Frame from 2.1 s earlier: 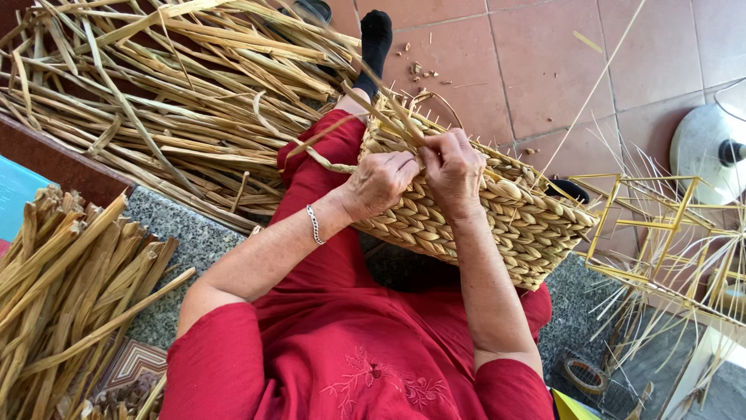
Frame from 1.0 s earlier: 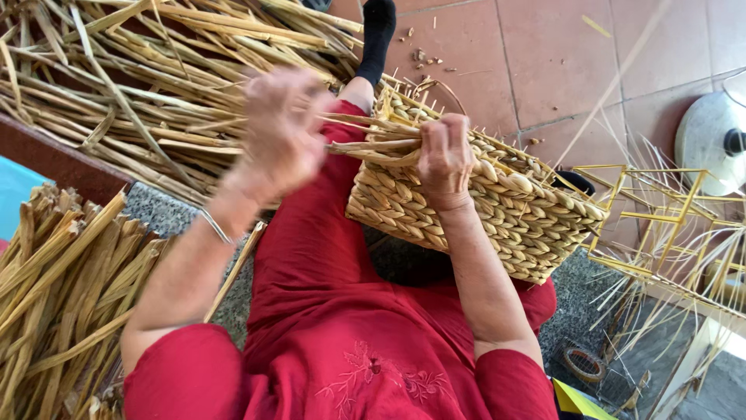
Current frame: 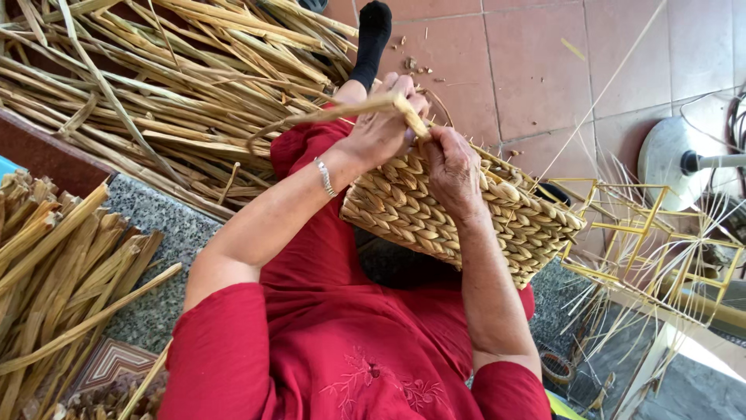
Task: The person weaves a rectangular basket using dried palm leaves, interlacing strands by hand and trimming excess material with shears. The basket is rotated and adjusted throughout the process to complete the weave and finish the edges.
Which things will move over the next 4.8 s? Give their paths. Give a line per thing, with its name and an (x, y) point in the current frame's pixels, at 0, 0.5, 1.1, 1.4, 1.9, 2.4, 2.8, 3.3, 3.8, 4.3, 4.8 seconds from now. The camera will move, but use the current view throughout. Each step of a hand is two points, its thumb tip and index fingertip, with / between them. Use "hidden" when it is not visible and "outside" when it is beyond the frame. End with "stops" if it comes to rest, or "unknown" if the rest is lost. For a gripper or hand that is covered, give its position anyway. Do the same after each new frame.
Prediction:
woven rectangular basket: (462, 191) (463, 196) (460, 196) (471, 199) (477, 210) (471, 204) (470, 195) stops
dried palm weaving strands: (373, 107) (350, 104) (375, 158) (357, 138) (380, 151) (330, 126) (381, 134) (381, 141) (394, 138) stops
left hand: (417, 121)/(411, 116) (396, 129)/(413, 109) (382, 138)/(365, 125) (386, 182)/(378, 153) (374, 163)/(380, 155) (392, 135)/(398, 121) (397, 145)/(406, 134) (387, 159)/(402, 141) (393, 123)/(399, 120) (396, 132)/(396, 134) (394, 131)/(401, 130)
right hand: (427, 141)/(427, 135) (414, 141)/(409, 136) (411, 134)/(429, 123) (408, 145)/(406, 129) (403, 167)/(404, 151) (407, 154)/(411, 149) (400, 166)/(401, 159) (408, 165)/(403, 158) (404, 170)/(407, 170) (408, 172)/(407, 170) (404, 171)/(406, 164)

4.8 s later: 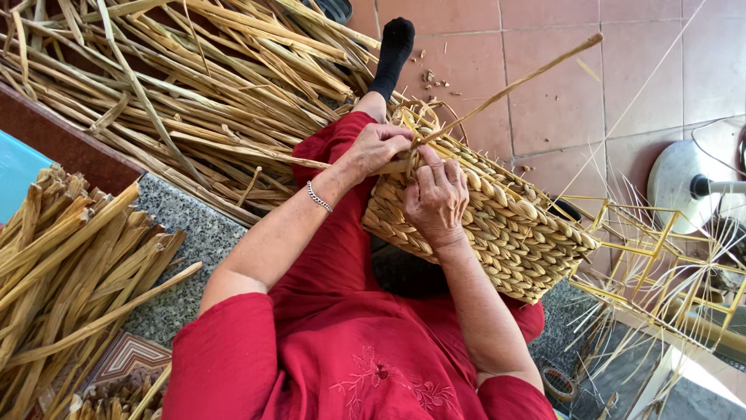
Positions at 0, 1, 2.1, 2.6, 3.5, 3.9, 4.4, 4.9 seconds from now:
woven rectangular basket: (478, 208) (477, 207) (489, 233) (482, 229) (486, 215) (473, 204) (472, 209) (471, 214)
dried palm weaving strands: (414, 149) (410, 148) (406, 176) (404, 163) (400, 153) (381, 144) (372, 147) (326, 125)
left hand: (408, 140)/(414, 140) (408, 138)/(414, 139) (414, 148)/(419, 152) (402, 132)/(398, 133) (400, 129)/(395, 122) (366, 103)/(373, 104) (373, 122)/(371, 127) (233, 71)/(257, 81)
right hand: (417, 180)/(420, 173) (421, 175)/(422, 162) (429, 186)/(436, 181) (449, 187)/(497, 150) (468, 169)/(481, 149) (476, 169)/(483, 152) (467, 169)/(474, 153) (475, 168)/(486, 151)

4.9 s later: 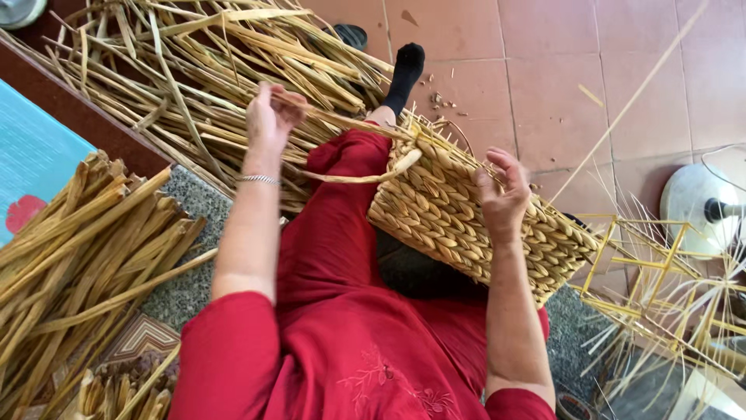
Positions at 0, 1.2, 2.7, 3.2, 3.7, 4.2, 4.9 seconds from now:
woven rectangular basket: (478, 212) (488, 219) (526, 300) (536, 312) (541, 319) (545, 322) (543, 327)
dried palm weaving strands: (344, 134) (390, 133) (567, 371) (566, 373) (568, 337) (564, 370) (537, 368)
left hand: (264, 86)/(284, 95) (374, 136)/(376, 128) (429, 291)/(432, 238) (545, 360)/(573, 352) (555, 401)/(579, 400) (536, 369)/(555, 363) (544, 380)/(567, 380)
right hand: (480, 169)/(491, 153) (432, 136)/(445, 136) (589, 387)/(616, 384) (590, 379)/(611, 383) (584, 371)/(599, 374) (592, 377)/(602, 382) (582, 394)/(598, 386)

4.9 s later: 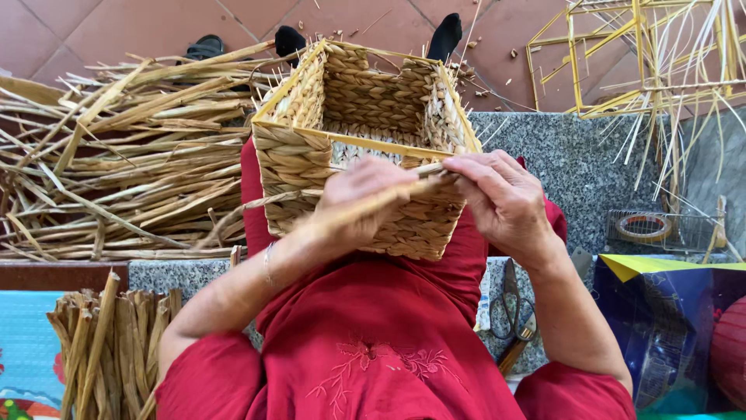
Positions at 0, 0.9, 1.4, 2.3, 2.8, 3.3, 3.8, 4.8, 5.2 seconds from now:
woven rectangular basket: (366, 149) (366, 149) (363, 152) (365, 155) (379, 149) (383, 141) (386, 147) (374, 157) (377, 154)
dried palm weaving strands: (390, 189) (386, 143) (388, 187) (362, 201) (355, 182) (410, 193) (410, 193) (414, 171) (395, 162)
left hand: (412, 195)/(418, 178) (435, 183)/(435, 175) (396, 178)/(396, 151) (349, 239)/(352, 214) (269, 134)/(274, 113) (422, 209)/(432, 176) (404, 133)/(412, 133) (370, 116)/(366, 107) (311, 72)/(304, 59)
right hand: (457, 181)/(452, 162) (452, 176)/(459, 170) (440, 182)/(439, 170) (434, 179)/(416, 164) (431, 190)/(438, 183) (444, 193)/(442, 189) (421, 199)/(438, 202) (443, 186)/(457, 192) (443, 184)/(456, 165)

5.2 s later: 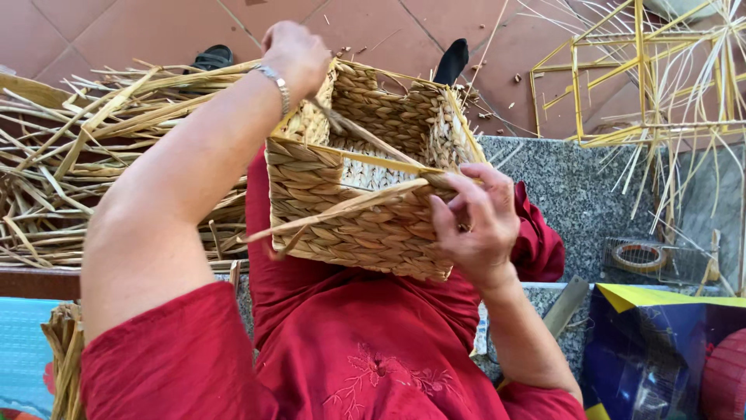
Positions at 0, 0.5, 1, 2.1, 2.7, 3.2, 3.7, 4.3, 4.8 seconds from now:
woven rectangular basket: (373, 169) (369, 169) (380, 168) (374, 144) (368, 156) (371, 161) stops
dried palm weaving strands: (390, 175) (391, 187) (370, 189) (417, 163) (396, 156) (393, 169) (425, 184) (426, 175) (445, 182)
left hand: (306, 84)/(298, 71) (394, 156)/(389, 153) (371, 167)/(368, 157) (434, 298)/(424, 270) (369, 163)/(381, 154) (373, 173)/(368, 166) (400, 168)/(412, 154) (448, 151)/(453, 139) (443, 171)/(441, 168)
right hand: (438, 199)/(451, 181) (460, 188)/(473, 151) (472, 178)/(481, 156) (427, 186)/(414, 181) (450, 159)/(470, 170) (459, 177)/(473, 187) (436, 204)/(452, 217) (428, 213)/(444, 179) (429, 212)/(440, 189)

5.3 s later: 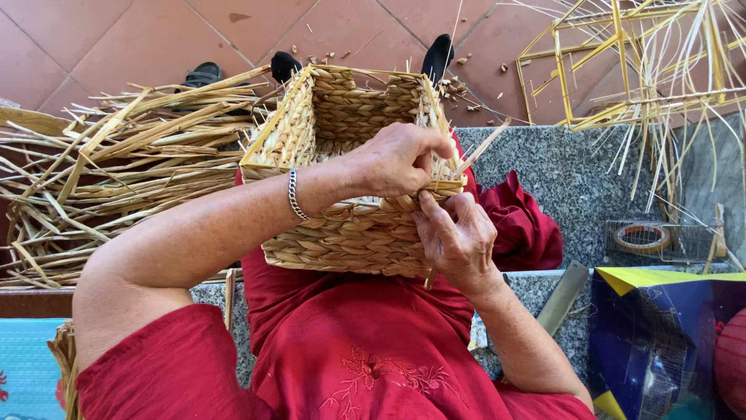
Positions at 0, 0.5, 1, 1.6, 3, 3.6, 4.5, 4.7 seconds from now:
woven rectangular basket: (354, 173) (350, 173) (353, 173) (353, 178) (359, 162) (358, 161) (363, 164) (368, 163)
dried palm weaving strands: (431, 187) (433, 192) (426, 197) (427, 202) (430, 192) (436, 181) (443, 200) (442, 200)
left hand: (418, 173)/(446, 164) (455, 133)/(449, 151) (431, 155)/(434, 118) (405, 181)/(413, 172) (415, 159)/(415, 152) (417, 165)/(416, 161) (419, 176)/(422, 174) (418, 182)/(418, 179)
right hand: (417, 215)/(424, 194) (426, 206)/(437, 193) (433, 191)/(429, 179) (424, 185)/(407, 168) (444, 209)/(465, 213) (456, 165)/(466, 160) (461, 196)/(468, 206) (463, 202)/(469, 214)

